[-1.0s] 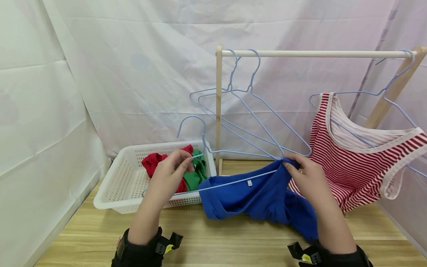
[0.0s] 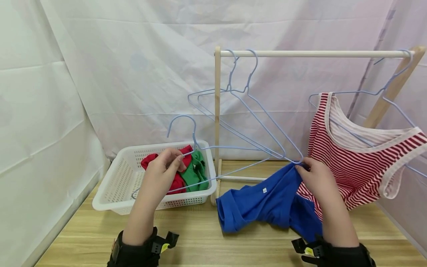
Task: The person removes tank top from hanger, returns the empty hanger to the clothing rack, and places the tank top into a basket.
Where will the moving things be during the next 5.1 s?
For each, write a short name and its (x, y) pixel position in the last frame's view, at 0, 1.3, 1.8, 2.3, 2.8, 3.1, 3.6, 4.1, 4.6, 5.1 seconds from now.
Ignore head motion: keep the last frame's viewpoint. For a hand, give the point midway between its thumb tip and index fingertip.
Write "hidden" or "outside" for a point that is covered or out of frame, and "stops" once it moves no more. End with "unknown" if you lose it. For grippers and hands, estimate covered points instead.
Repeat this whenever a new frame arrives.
blue tank top: (272, 202) (266, 215) stops
light blue wire hanger: (202, 163) (210, 180) (222, 174) (251, 160) (312, 132) (328, 117) (348, 117) (323, 114) (308, 108) (289, 106)
left hand: (182, 160) (192, 166) (196, 170) (191, 165) (189, 164) (190, 165) (191, 165) (191, 165) stops
right hand: (299, 166) (258, 185) (283, 178) (311, 162) (351, 151) (368, 149) (382, 152) (358, 148) (342, 146) (322, 142)

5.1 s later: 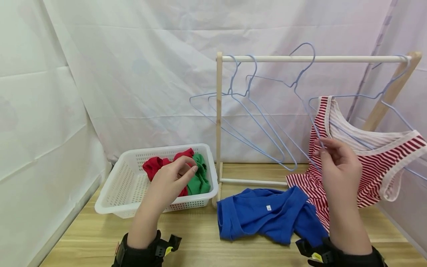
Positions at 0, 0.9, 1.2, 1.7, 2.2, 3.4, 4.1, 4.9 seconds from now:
blue tank top: (270, 215) (270, 215) (270, 215) (270, 215) (270, 215) (261, 218) (257, 219) (244, 208)
light blue wire hanger: (290, 110) (266, 117) (270, 118) stops
left hand: (196, 169) (197, 169) (200, 169) (215, 176) (237, 198) (250, 221) (238, 214) (230, 191)
right hand: (323, 144) (304, 140) (305, 140) (287, 162) (265, 197) (266, 217) (271, 211) (273, 204)

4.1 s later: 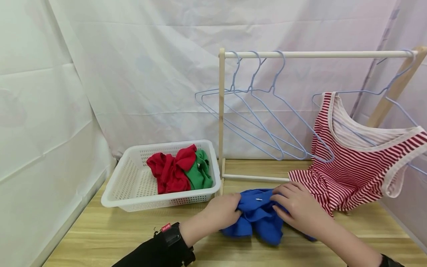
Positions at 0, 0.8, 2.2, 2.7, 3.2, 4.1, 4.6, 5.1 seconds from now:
blue tank top: (259, 214) (246, 203) (263, 204) (261, 206) (256, 202) (230, 166) (202, 157) (195, 165)
left hand: (240, 210) (232, 186) (264, 209) (258, 204) (250, 192) (220, 157) (192, 149) (183, 156)
right hand: (273, 206) (275, 200) (280, 208) (281, 207) (281, 201) (270, 189) (265, 188) (262, 189)

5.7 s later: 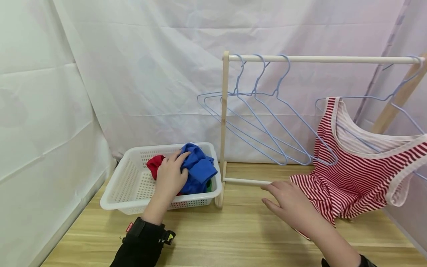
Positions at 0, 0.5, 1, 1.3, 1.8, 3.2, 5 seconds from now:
blue tank top: (197, 169) (201, 170) (202, 170) (202, 170) (187, 169) stops
left hand: (186, 159) (198, 168) (202, 176) (202, 173) (206, 171) (224, 178) (229, 183)
right hand: (263, 195) (261, 196) (261, 197) (260, 199) (264, 199) (365, 174) (417, 145)

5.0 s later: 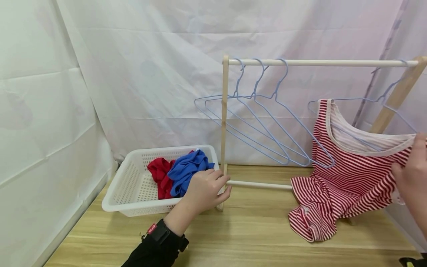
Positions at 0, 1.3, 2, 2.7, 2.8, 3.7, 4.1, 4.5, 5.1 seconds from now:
red and white striped tank top: (350, 172) (332, 164) (322, 182) (315, 192) (314, 192) (294, 200) (284, 201) (275, 198) (266, 201)
light blue wire hanger: (377, 123) (358, 112) (339, 136) (321, 153) (319, 155) (282, 172) (271, 177) (264, 184) (256, 188)
left hand: (229, 184) (230, 182) (228, 182) (226, 181) (225, 179) (225, 171) (221, 172) (216, 174) (214, 185)
right hand: (414, 145) (392, 142) (380, 164) (366, 181) (363, 183) (327, 193) (319, 196) (307, 200) (297, 202)

